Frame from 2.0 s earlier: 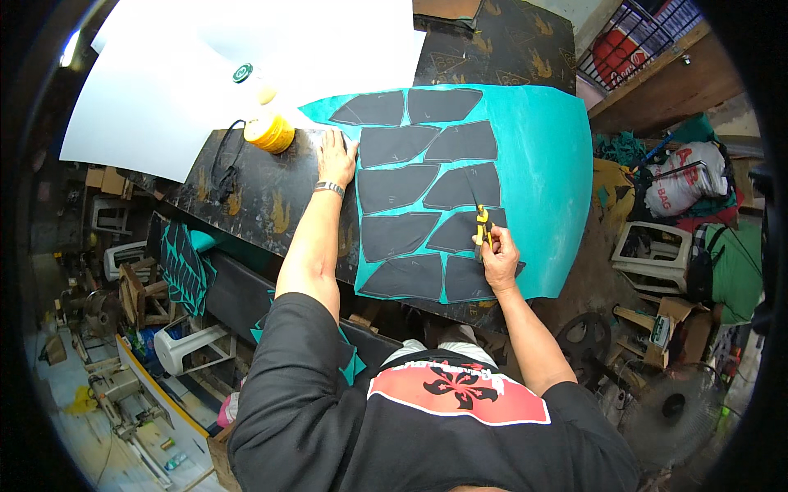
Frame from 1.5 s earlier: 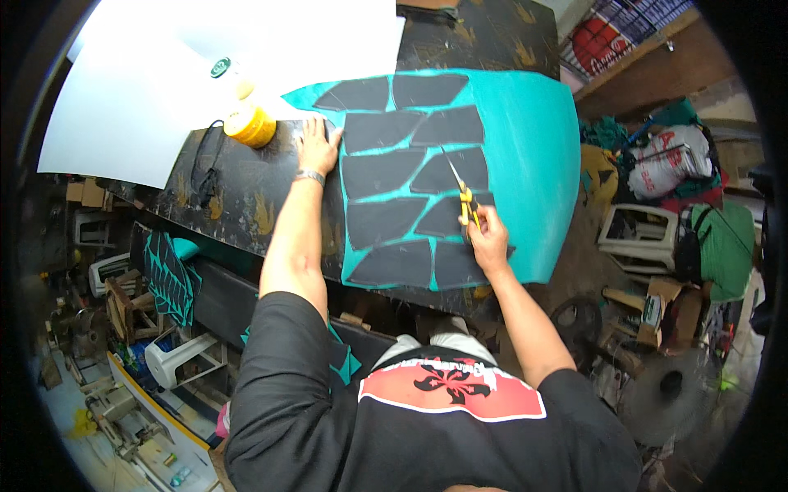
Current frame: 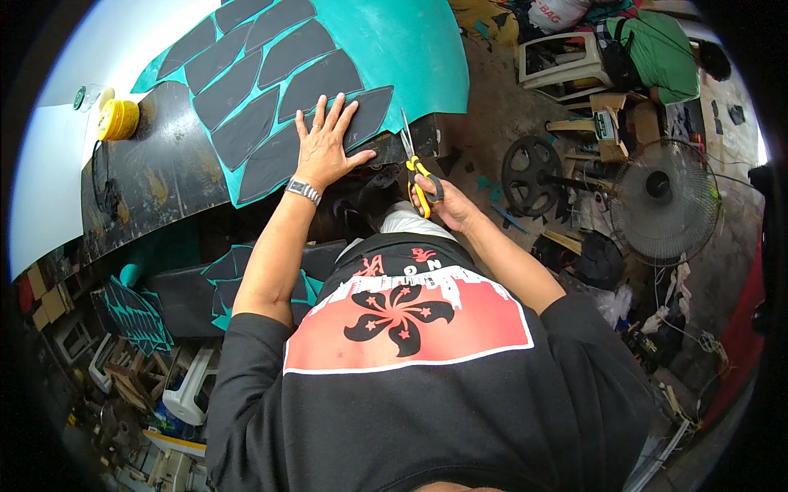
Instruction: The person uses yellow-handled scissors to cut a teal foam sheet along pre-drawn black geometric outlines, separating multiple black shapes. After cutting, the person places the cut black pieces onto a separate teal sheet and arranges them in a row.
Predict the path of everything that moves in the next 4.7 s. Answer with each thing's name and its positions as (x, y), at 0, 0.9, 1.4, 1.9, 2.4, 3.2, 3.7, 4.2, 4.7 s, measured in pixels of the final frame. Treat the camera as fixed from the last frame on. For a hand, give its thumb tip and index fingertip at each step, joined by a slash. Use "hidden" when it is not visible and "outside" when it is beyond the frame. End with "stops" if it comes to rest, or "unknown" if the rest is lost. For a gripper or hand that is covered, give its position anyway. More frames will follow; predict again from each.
yellow-handled scissors: (415, 166) (409, 152) (409, 154) (415, 154) (423, 155) (387, 164) (382, 146) (365, 105) (346, 79)
teal sheet with black shapes: (286, 94) (285, 99) (280, 113) (279, 115) (274, 124) (272, 129) (266, 124) (270, 119) (263, 118)
right hand: (417, 175)/(415, 189) (413, 155)/(411, 171) (426, 152)/(410, 171) (427, 158)/(420, 170) (439, 152)/(435, 169) (388, 158)/(390, 174) (375, 135)/(380, 154) (370, 94)/(373, 116) (347, 71)/(347, 88)

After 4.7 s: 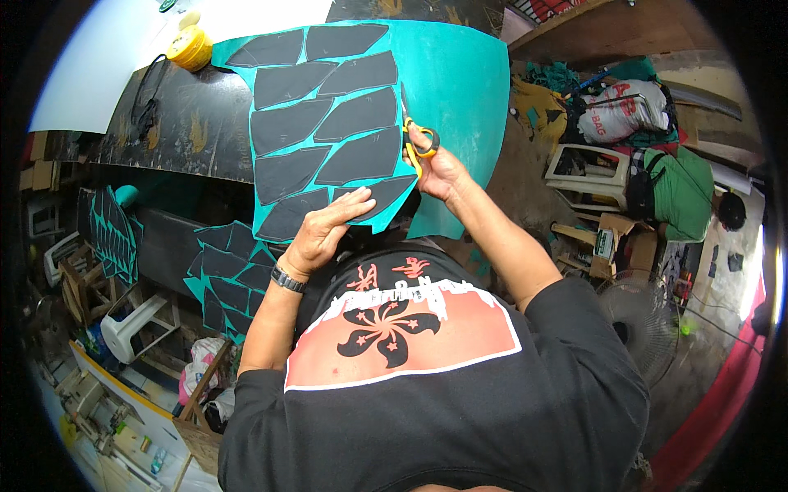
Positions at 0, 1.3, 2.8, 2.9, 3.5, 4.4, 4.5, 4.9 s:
yellow-handled scissors: (410, 130) (397, 57) (392, 44) (376, 42) (422, 168) (408, 172) (397, 169) (368, 154)
teal sheet with black shapes: (327, 130) (335, 119) (293, 149) (294, 150) (277, 144) (266, 151) stops
plain teal sheet piece: hidden hidden (456, 85) (447, 86) (433, 94) stops
left hand: (341, 227)/(370, 202) (354, 228)/(385, 202) (301, 251)/(318, 232) (312, 235)/(317, 214) (335, 190)/(315, 160) (316, 188)/(302, 161) (314, 190)/(302, 162) (312, 195)/(309, 166)
right hand: (414, 125)/(407, 137) (397, 48)/(392, 58) (386, 56)/(393, 63) (370, 56)/(378, 61) (431, 170)/(441, 182) (415, 173)/(423, 185) (409, 169)/(417, 184) (377, 154)/(389, 171)

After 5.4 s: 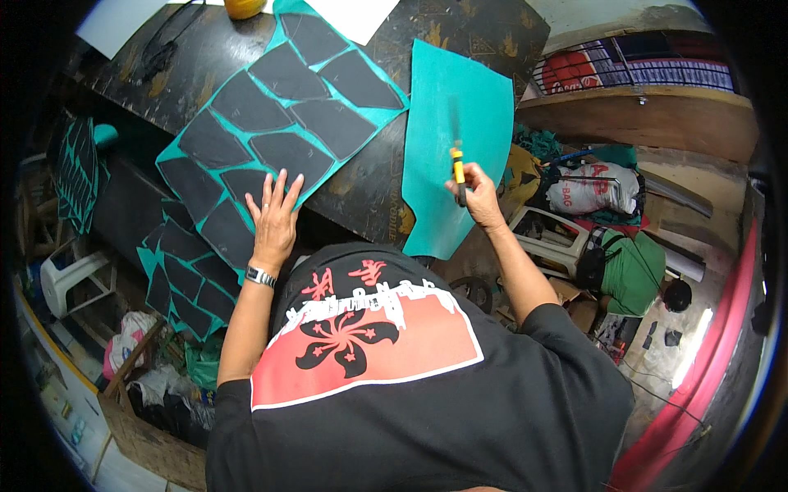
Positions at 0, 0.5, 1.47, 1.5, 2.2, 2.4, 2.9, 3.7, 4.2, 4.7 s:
yellow-handled scissors: (457, 157) (446, 52) (380, 201) (375, 198) (364, 187) (364, 185) (362, 186) (345, 163) (328, 155) (315, 146)
teal sheet with black shapes: (278, 128) (277, 122) (270, 149) (270, 148) (265, 146) (266, 146) (264, 148) (255, 150) (252, 157) (251, 161)
plain teal sheet piece: (456, 138) (455, 94) (458, 100) stops
left hand: (294, 209)/(300, 176) (286, 211)/(289, 180) (299, 213)/(305, 185) (299, 213)/(306, 185) (296, 206)/(305, 181) (296, 207)/(305, 182) (296, 207)/(305, 181) (284, 211)/(295, 188) (285, 214)/(295, 192) (278, 220)/(289, 198)
right hand: (443, 183)/(453, 176) (430, 59)/(442, 66) (386, 216)/(392, 227) (381, 210)/(387, 222) (372, 192)/(375, 211) (373, 190)/(375, 209) (368, 195)/(378, 207) (348, 168)/(352, 182) (330, 163)/(343, 175) (319, 149)/(330, 164)

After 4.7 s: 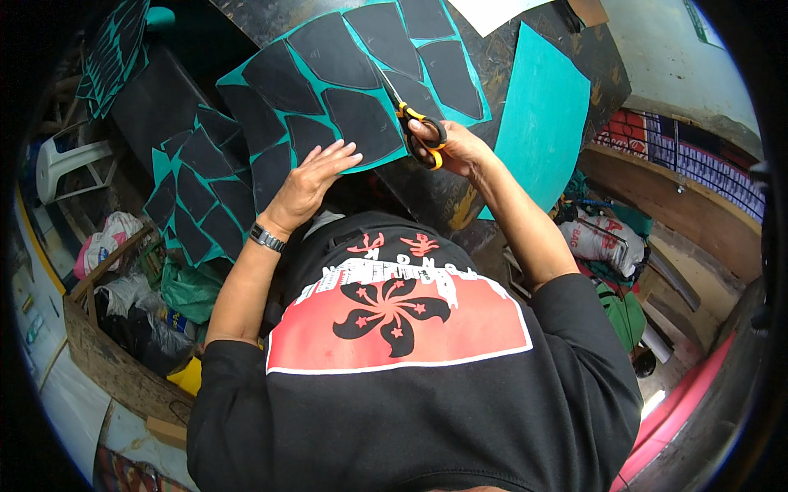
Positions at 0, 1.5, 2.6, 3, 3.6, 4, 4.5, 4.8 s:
yellow-handled scissors: (406, 114) (369, 55) (489, 94) (458, 119) (525, 132) (512, 127) (510, 119) (499, 113)
teal sheet with black shapes: (332, 101) (302, 98) (391, 68) (376, 76) (357, 69) (384, 73) (373, 104) (203, 181)
pointed teal piece with black shapes: hidden (406, 30) (406, 30) outside (420, 24) outside outside (115, 235)
left hand: (340, 173)/(359, 155) (337, 176)/(357, 159) (341, 130)/(364, 119) (331, 128)/(325, 116) (269, 44)/(270, 26) (348, 40)/outside (332, 80)/(320, 60) (187, 217)/(171, 214)
right hand: (413, 120)/(411, 137) (364, 51)/(369, 67) (457, 107)/(469, 99) (430, 125)/(438, 128) (503, 142)/(513, 144) (496, 139)/(504, 146) (496, 130)/(506, 138) (494, 129)/(502, 133)

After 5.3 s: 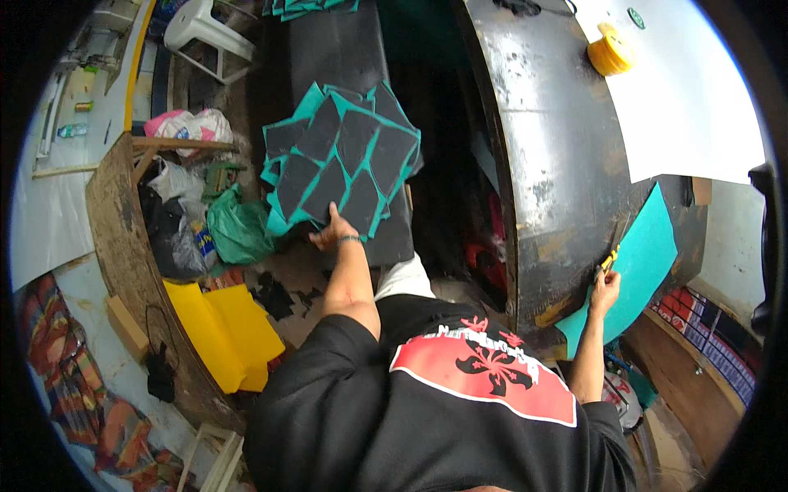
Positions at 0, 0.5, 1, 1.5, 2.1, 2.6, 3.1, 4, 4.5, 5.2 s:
yellow-handled scissors: (609, 260) (609, 263) (612, 261) (606, 264) (606, 270) (608, 243) (615, 220) (638, 278) (649, 266) (625, 127)
teal sheet with black shapes: (345, 160) (346, 163) (346, 151) (292, 0) outside stops
plain teal sheet piece: (635, 264) (635, 264) (635, 264) (635, 264) (635, 264) (636, 260) (619, 275) (577, 204) (572, 201) (583, 153)
pointed teal piece with black shapes: (281, 219) (277, 222) (268, 210) (159, 57) (279, 12) stops
stack of teal and black cut sheets: (302, 133) (302, 133) (306, 129) (263, 24) outside hidden hidden hidden hidden hidden
left hand: (332, 207)/(312, 235) (325, 201)/(316, 202) (327, 191)/(330, 190) (242, 16)/(246, 22) outside/(316, 6) (458, 158)/(466, 145) (528, 282)/(550, 269) (546, 145)/(556, 110) (547, 149)/(558, 110) (572, 116)/(580, 110)
right hand: (600, 266)/(604, 276) (601, 271)/(604, 279) (604, 269)/(607, 279) (594, 277)/(598, 285) (593, 293)/(596, 298) (587, 261)/(591, 269) (602, 210)/(599, 219) (614, 284)/(618, 284) (633, 271)/(635, 277) (609, 167)/(617, 157)

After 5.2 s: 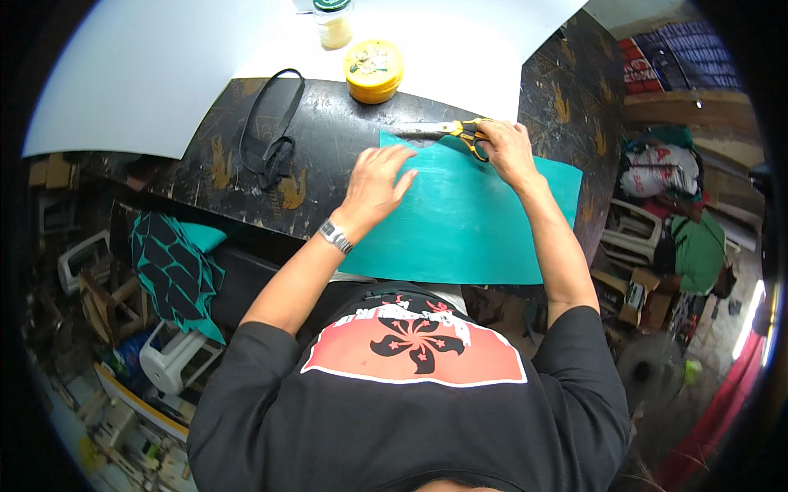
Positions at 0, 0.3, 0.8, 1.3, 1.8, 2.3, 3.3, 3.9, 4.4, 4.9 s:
yellow-handled scissors: (458, 129) (451, 121) (442, 110) (384, 139) stops
plain teal sheet piece: (462, 215) (462, 215) (462, 215) (462, 215) (462, 215) (462, 215) (447, 195) (412, 197) (438, 201) (413, 201)
yellow round tub: (373, 71) (373, 71) (373, 71) (373, 71) (373, 71) (373, 71) (373, 71) (373, 71) (368, 55) (568, 171)
left hand: (416, 177)/(414, 155) (430, 130)/(440, 110) (417, 111)/(424, 95) (416, 314)/(429, 266) (179, 214)/(180, 190) (321, 92)/(293, 51) (317, 257)/(336, 268) (357, 255)/(373, 211) (354, 246)/(371, 214) (361, 248)/(375, 205)
right hand: (482, 142)/(477, 126) (471, 129)/(463, 112) (571, 224)/(593, 166) (440, 262)/(401, 205) (276, 248)/(254, 230) (501, 117)/(576, 103) (446, 239)/(475, 224) (438, 192)/(481, 160) (346, 62)/(404, 20) (563, 157)/(609, 168)

